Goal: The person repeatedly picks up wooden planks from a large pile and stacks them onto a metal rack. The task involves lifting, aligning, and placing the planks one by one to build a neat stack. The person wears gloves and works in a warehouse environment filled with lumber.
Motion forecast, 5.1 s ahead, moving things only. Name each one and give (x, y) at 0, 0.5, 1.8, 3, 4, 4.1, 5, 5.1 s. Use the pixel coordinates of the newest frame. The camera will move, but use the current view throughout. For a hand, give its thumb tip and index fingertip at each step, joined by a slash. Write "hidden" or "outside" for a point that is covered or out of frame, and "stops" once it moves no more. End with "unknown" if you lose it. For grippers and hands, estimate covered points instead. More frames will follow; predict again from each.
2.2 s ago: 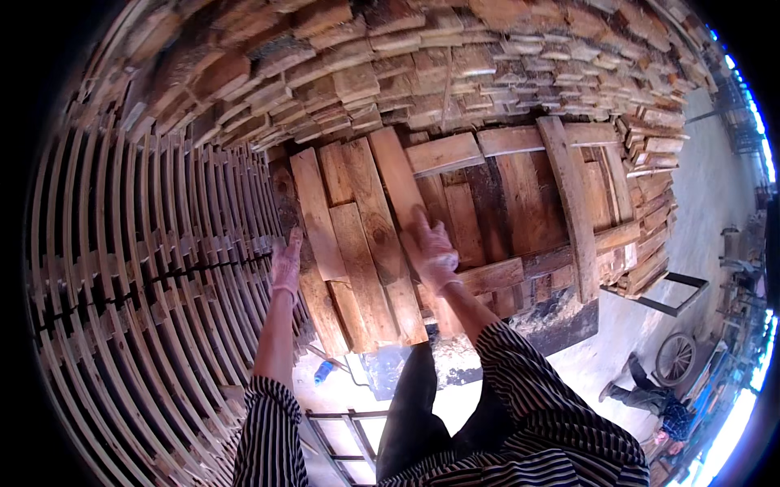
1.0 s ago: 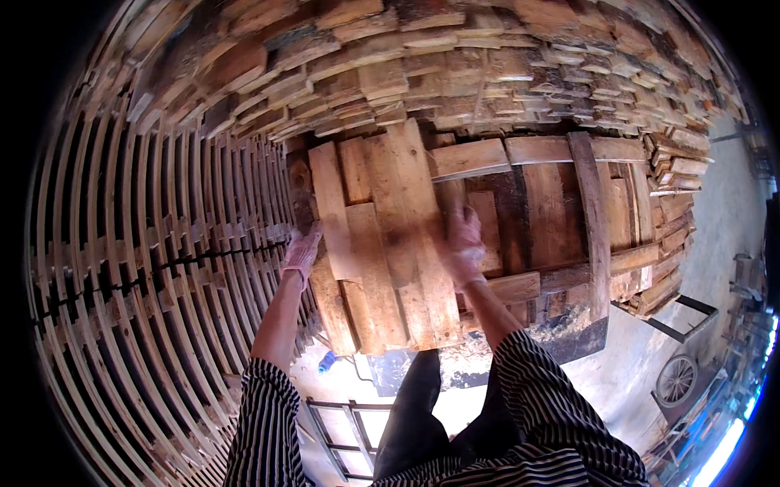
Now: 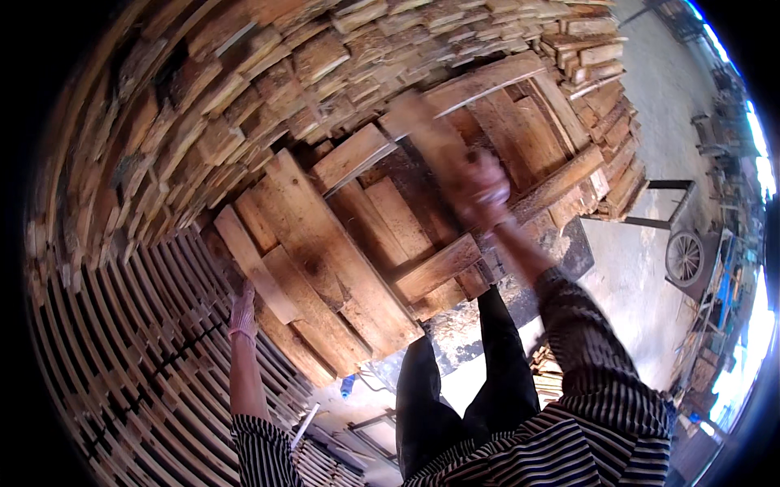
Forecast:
long brown plank: (453, 173) (364, 235) hidden hidden (359, 236) stops
long tan plank: hidden hidden hidden hidden (621, 131) (590, 140) (337, 321) (340, 325)
dark reddish plank: hidden hidden (631, 123) (643, 157) (639, 147) (625, 146) (532, 132) (532, 132)
dark bark-edged plank: hidden hidden (611, 116) (625, 169) (608, 164) (591, 164) (525, 139) (525, 139)
left hand: (247, 283)/(248, 293) (227, 293)/(225, 295) (605, 140)/(598, 149) (608, 148)/(598, 137) (614, 163)/(590, 147) (583, 172)/(552, 154) (323, 317)/(333, 298) (330, 323)/(341, 298)
right hand: (452, 184)/(453, 153) (369, 248)/(368, 211) (616, 124)/(609, 136) (627, 171)/(626, 172) (631, 212)/(612, 170) (612, 206)/(603, 158) (389, 302)/(382, 264) (390, 309)/(382, 268)

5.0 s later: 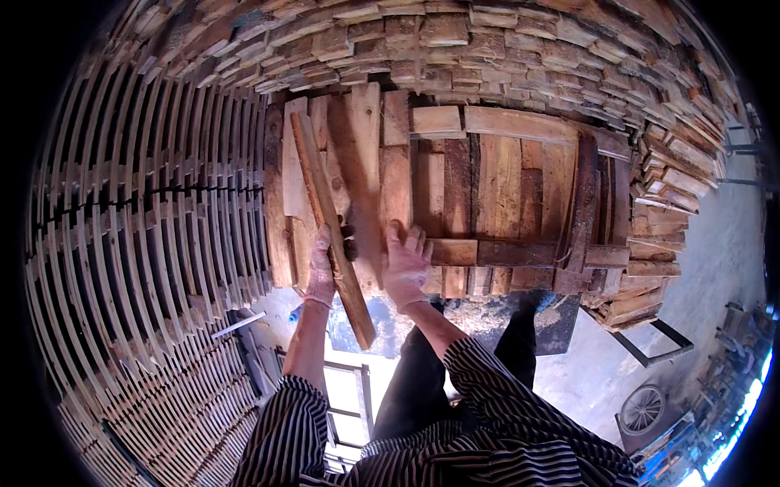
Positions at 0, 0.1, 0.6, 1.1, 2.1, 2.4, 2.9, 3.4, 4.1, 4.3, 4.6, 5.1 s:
long tan plank: (331, 231) (332, 235) (417, 185) (446, 197) stops
dark reddish plank: (583, 201) (583, 201) (583, 201) (589, 197) (413, 157) stops
long pale rough-edged plank: hidden hidden hidden hidden hidden hidden hidden (666, 225) (658, 269) (658, 275) (676, 254) (656, 168)
long reddish plank: hidden hidden hidden hidden hidden hidden hidden (654, 249) (651, 285) (647, 298) (669, 275) (668, 192)
short pale plank: hidden hidden hidden hidden hidden hidden hidden (666, 245) (654, 288) (650, 294) (665, 285) (656, 227)
left hand: (324, 226)/(342, 220) (326, 234)/(347, 225) (396, 221)/(369, 167) (401, 225)/(377, 163) (375, 200)/(356, 172) (574, 223)/(565, 187) (634, 192)/(627, 199) (653, 275)/(644, 262) (652, 303)/(645, 289) (644, 315)/(643, 298) (672, 291)/(665, 278) (650, 235)/(649, 212)
right hand: (381, 254)/(396, 221) (378, 259)/(394, 224) (413, 221)/(434, 193) (576, 207)/(606, 193) (482, 261)/(504, 237) (571, 307)/(587, 295) (648, 256)/(649, 257) (675, 260)/(669, 261) (655, 303)/(647, 292) (645, 312)/(636, 301) (645, 331)/(655, 310) (667, 244)/(659, 210)

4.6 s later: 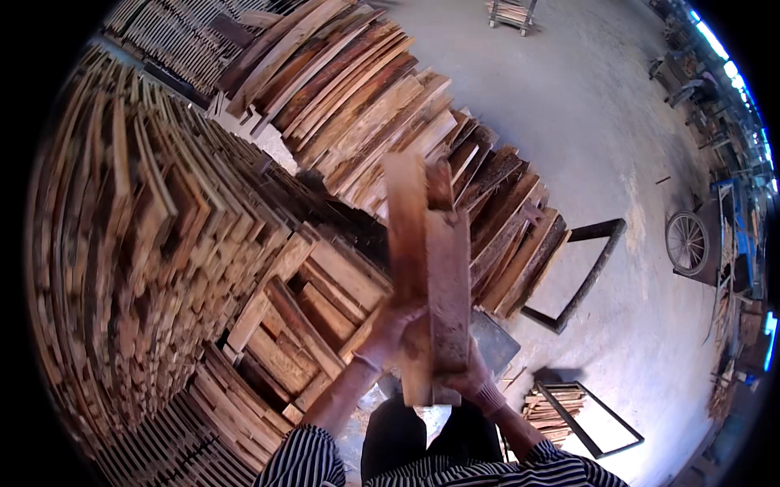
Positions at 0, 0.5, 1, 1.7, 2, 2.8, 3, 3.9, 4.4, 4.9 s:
long pale rough-edged plank: (409, 268) (211, 363) (193, 377) (255, 419) (260, 416) (248, 429) (236, 423) (238, 404) (232, 398) (232, 395)
long reddish plank: (439, 280) (285, 297) (246, 329) (288, 355) (293, 356) (251, 401) (240, 388) hidden hidden hidden
short pale plank: (450, 290) (309, 329) (286, 344) (301, 358) (329, 316) (328, 323) stops
left hand: (420, 322)/(418, 306) (286, 363)/(280, 341) (261, 377)/(252, 364) (265, 421)/(264, 416) (263, 420)/(270, 413) (249, 422)/(261, 411) (244, 422)/(264, 403) (228, 429)/(231, 426) (227, 433)/(230, 432) (235, 430)/(237, 430)
right hand: (434, 378)/(453, 330) (286, 367)/(285, 328) (293, 378)/(281, 334) (300, 382)/(290, 351) (312, 344)/(303, 312) (258, 409)/(255, 385) (262, 426)/(256, 401) (263, 392)/(271, 372) (260, 389)/(269, 371) (268, 383)/(276, 366)

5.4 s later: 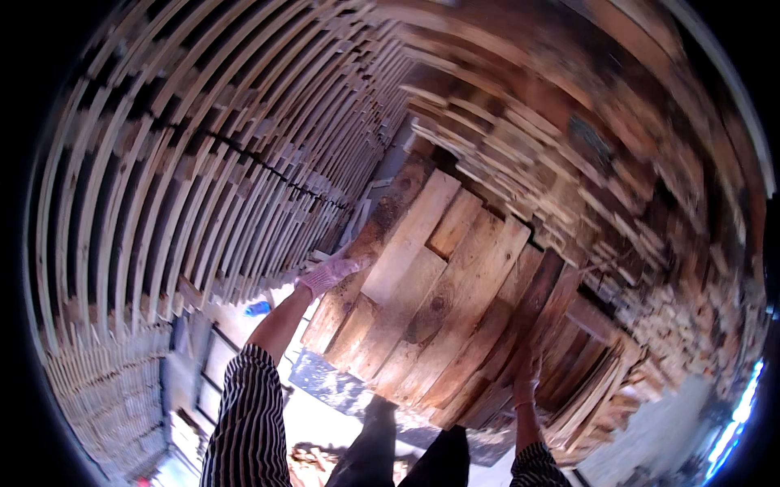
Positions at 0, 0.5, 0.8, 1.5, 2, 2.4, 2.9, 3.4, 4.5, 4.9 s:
long pale rough-edged plank: (542, 335) (521, 351) stops
left hand: (339, 268)/(341, 247) (286, 319)/(300, 314) (295, 379)/(310, 376) (329, 399)/(333, 393) (327, 261)/(320, 243) (359, 261)/(343, 250) (380, 265)/(327, 228) (346, 378)/(336, 368) (399, 401)/(393, 389) (494, 433)/(486, 411)
right hand: (518, 351)/(527, 345) (527, 362)/(539, 341) (536, 358)/(552, 339) (555, 344)/(559, 336) (548, 343)/(547, 337) (520, 356)/(532, 348) (505, 351)/(537, 343) (527, 417)/(538, 408) outside/(488, 486) (501, 475)/(493, 475)

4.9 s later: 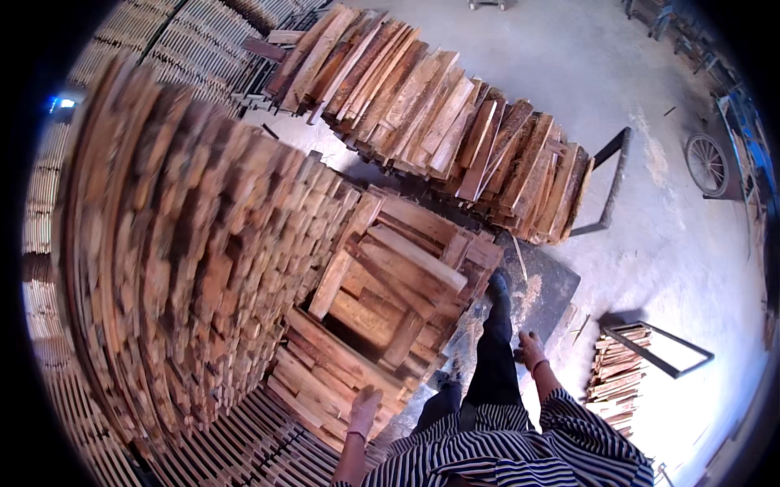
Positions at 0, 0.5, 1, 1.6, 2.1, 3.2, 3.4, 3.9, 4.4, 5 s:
pair of pale knotted planks: hidden hidden hidden (445, 122) (448, 129) (451, 145) (445, 149) (458, 199) (337, 272) (321, 338)
short grey-brown plank: hidden hidden hidden (455, 98) (455, 102) (460, 121) (461, 121) (471, 184) (365, 278) (317, 329)
long orange-tan plank: hidden hidden hidden hidden hidden (479, 143) (467, 144) (485, 189) (354, 235) (334, 309)
wide bark-edged slab: hidden hidden hidden (473, 102) (474, 108) (477, 127) (476, 130) (489, 175) (375, 210) (352, 311)
left hand: (383, 390)/(376, 385) (431, 195)/(419, 194) (384, 148)/(393, 152) (489, 153)/(492, 154) (465, 158)/(477, 154) (460, 138)/(464, 146) (469, 139)/(466, 147) (487, 234)/(461, 224) (386, 316)/(356, 297) (343, 355)/(348, 338)
right hand: (525, 332)/(527, 336) (566, 307)/(570, 311) (560, 304)/(562, 308) (493, 139)/(496, 139) (492, 140)/(489, 142) (488, 164)/(490, 164) (486, 157)/(484, 159) (493, 214)/(494, 202) (427, 320)/(429, 277) (360, 338)/(352, 309)

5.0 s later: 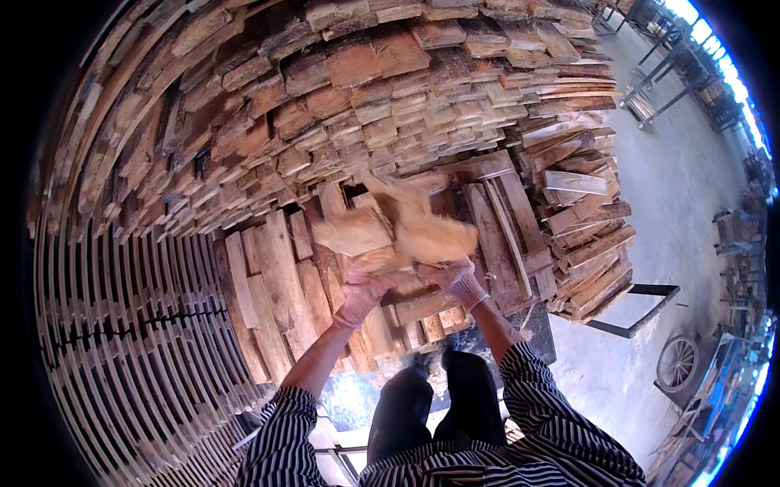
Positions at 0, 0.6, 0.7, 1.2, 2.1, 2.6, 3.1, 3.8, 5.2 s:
pair of pale knotted planks: (356, 237) (445, 266) (434, 263) (300, 311) (322, 305) (306, 310) (320, 302) (327, 303) (437, 283)
short grey-brown plank: (378, 225) (469, 277) (470, 272) (447, 276) (447, 276) (447, 276) (447, 276) (447, 276) hidden
long orange-tan plank: (408, 219) (475, 239) (479, 232) (483, 230) (510, 242) (512, 248) (373, 268) (351, 265) (351, 265)
wide bark-edged slab: (436, 237) (498, 269) (499, 261) (477, 264) (467, 249) (467, 249) (467, 249) (467, 249) (480, 237)
left hand: (371, 276)/(388, 260) (445, 255)/(447, 255) (443, 251)/(442, 252) (309, 294)/(312, 290) (314, 297)/(315, 289) (312, 296)/(316, 287) (325, 297)/(327, 282) (321, 302)/(325, 286) (449, 259)/(423, 255)
right hand: (407, 271)/(417, 233) (470, 256)/(476, 241) (481, 244)/(493, 226) (477, 261)/(497, 230) (499, 255)/(514, 238) (531, 256)/(527, 247) (390, 272)/(396, 270) (349, 337)/(356, 304) (467, 239)/(487, 211)

